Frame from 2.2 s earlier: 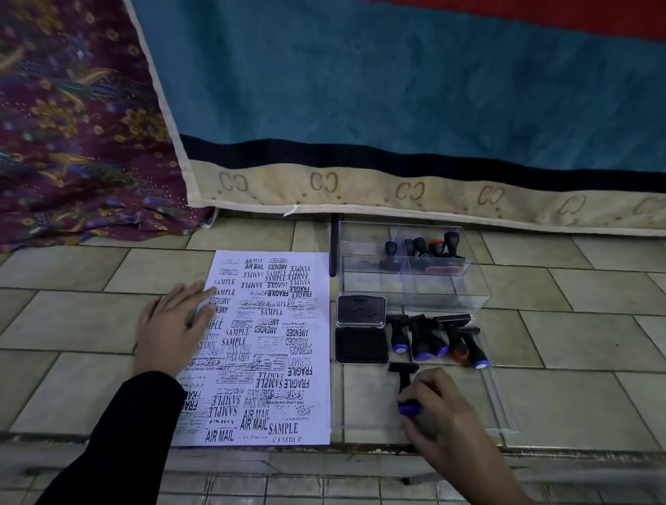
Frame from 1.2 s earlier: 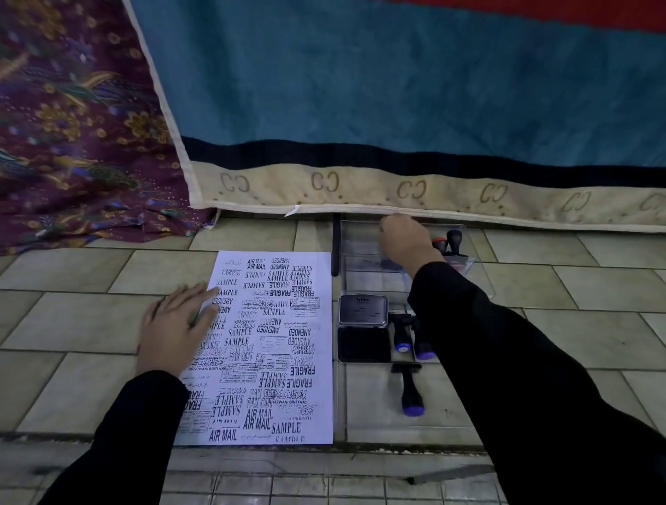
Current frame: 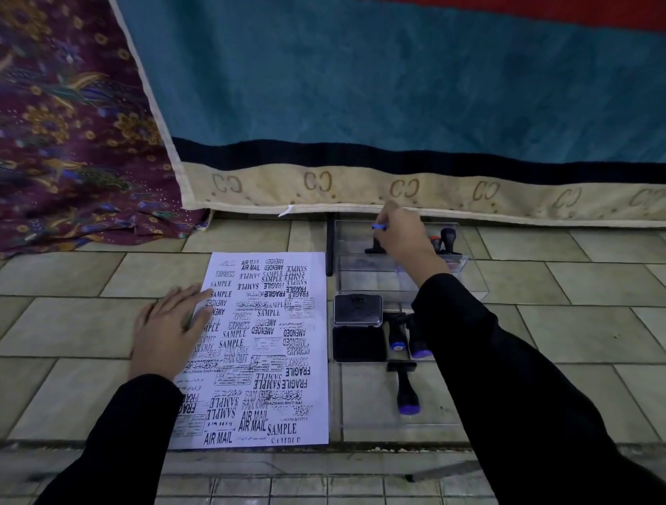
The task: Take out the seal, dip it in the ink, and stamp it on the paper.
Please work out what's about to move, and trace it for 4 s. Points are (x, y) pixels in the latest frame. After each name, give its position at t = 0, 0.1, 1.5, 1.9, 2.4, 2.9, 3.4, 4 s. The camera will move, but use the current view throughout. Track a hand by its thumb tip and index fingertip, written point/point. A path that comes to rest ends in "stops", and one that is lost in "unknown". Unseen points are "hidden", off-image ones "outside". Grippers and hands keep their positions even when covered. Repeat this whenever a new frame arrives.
black stamp with blue cap: (378, 239) (375, 227) (365, 339) (365, 338) (311, 253) (296, 251) (294, 254) (306, 235)
right hand: (381, 228)/(383, 223) (375, 215)/(380, 202) (353, 345)/(355, 322) (355, 346)/(355, 324) (314, 249)/(312, 239) (303, 246)/(299, 240) (299, 245)/(297, 246) (314, 234)/(309, 224)

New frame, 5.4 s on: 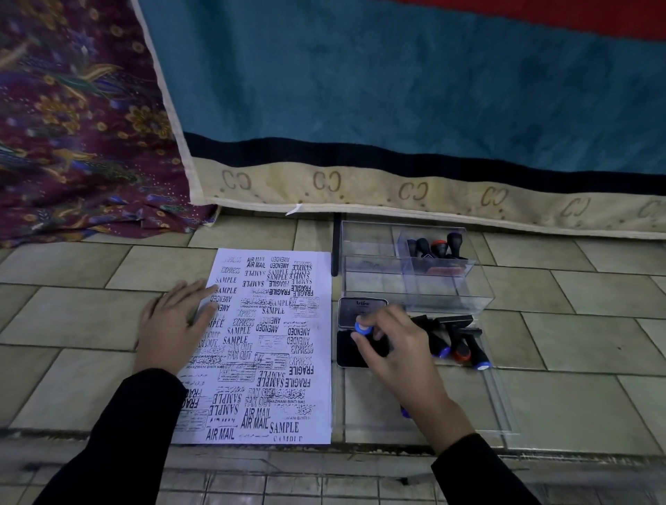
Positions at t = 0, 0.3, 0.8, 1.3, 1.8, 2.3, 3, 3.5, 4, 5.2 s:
black stamp with blue cap: (364, 332) (364, 333) (363, 337) (324, 258) (306, 247) (303, 249) (301, 250) (300, 251) (345, 201) (438, 388)
right hand: (357, 332)/(361, 326) (357, 332)/(362, 329) (357, 337)/(364, 333) (327, 256)/(333, 249) (310, 243)/(309, 240) (305, 243)/(307, 240) (306, 242)/(309, 248) (307, 243)/(311, 248) (350, 200)/(353, 181) (432, 416)/(442, 403)

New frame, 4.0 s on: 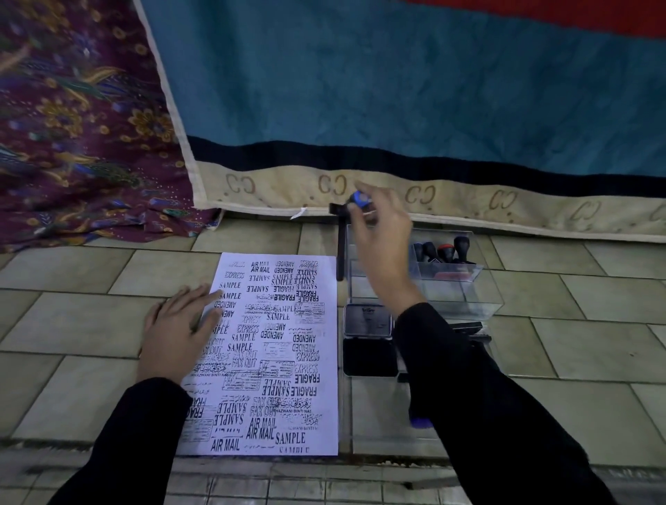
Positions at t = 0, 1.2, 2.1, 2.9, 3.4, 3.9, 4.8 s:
black stamp with blue cap: (351, 205) (451, 401) stops
black stamp with blue cap: (418, 253) (418, 253) (419, 252) (429, 253) (434, 249) (409, 246) (376, 341)
right hand: (357, 205)/(360, 185) (442, 427)/(452, 414) (420, 245)/(416, 243) (436, 249)/(433, 242) (441, 243)/(438, 236) (415, 239)/(419, 228) (368, 341)/(374, 332)

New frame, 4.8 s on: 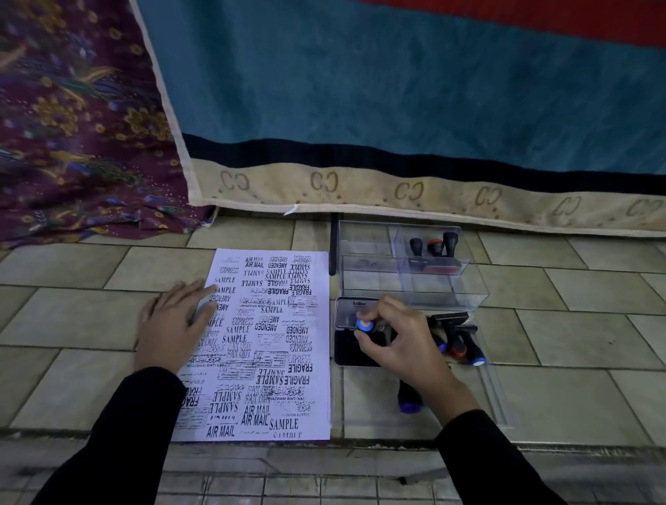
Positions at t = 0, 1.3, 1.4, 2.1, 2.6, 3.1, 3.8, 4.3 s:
black stamp with blue cap: (366, 330) (307, 303) (306, 304) (304, 304) (336, 268) (369, 321) (442, 336) (425, 385)
right hand: (358, 330)/(364, 321) (304, 300)/(310, 291) (304, 301)/(308, 292) (304, 300)/(308, 298) (338, 262)/(343, 252) (364, 320)/(366, 311) (435, 339)/(440, 327) (416, 386)/(423, 382)

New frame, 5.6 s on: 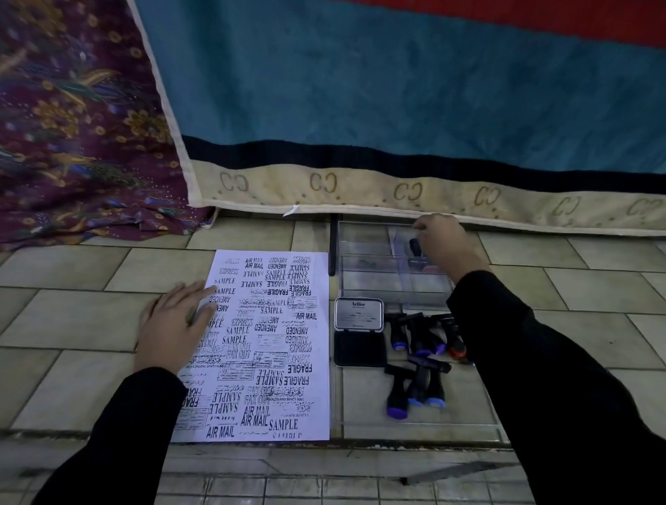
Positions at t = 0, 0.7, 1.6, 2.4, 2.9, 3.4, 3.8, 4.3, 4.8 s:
black stamp with blue cap: (415, 248) hidden (422, 230) (366, 329) (363, 335) (308, 403) (305, 422) (305, 425) (373, 316)
right hand: (427, 234)/(415, 227) (426, 238)/(425, 236) (425, 220)/(434, 212) (359, 335)/(356, 314) (355, 340)/(356, 327) (302, 399)/(300, 380) (299, 421)/(296, 406) (300, 426)/(302, 416) (369, 317)/(368, 301)

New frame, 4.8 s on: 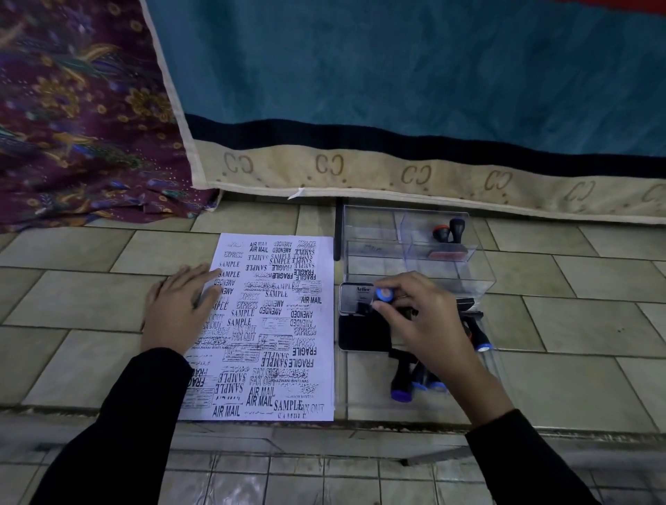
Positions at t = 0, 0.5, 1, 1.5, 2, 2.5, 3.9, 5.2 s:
black stamp with blue cap: (379, 300) (367, 320) (367, 317) (366, 326) (316, 362) (315, 371) (430, 367) (457, 371)
right hand: (375, 301)/(374, 285) (359, 323)/(360, 310) (358, 319)/(364, 312) (357, 327)/(362, 319) (311, 361)/(318, 354) (311, 372)/(309, 364) (422, 388)/(424, 377) (457, 405)/(454, 381)

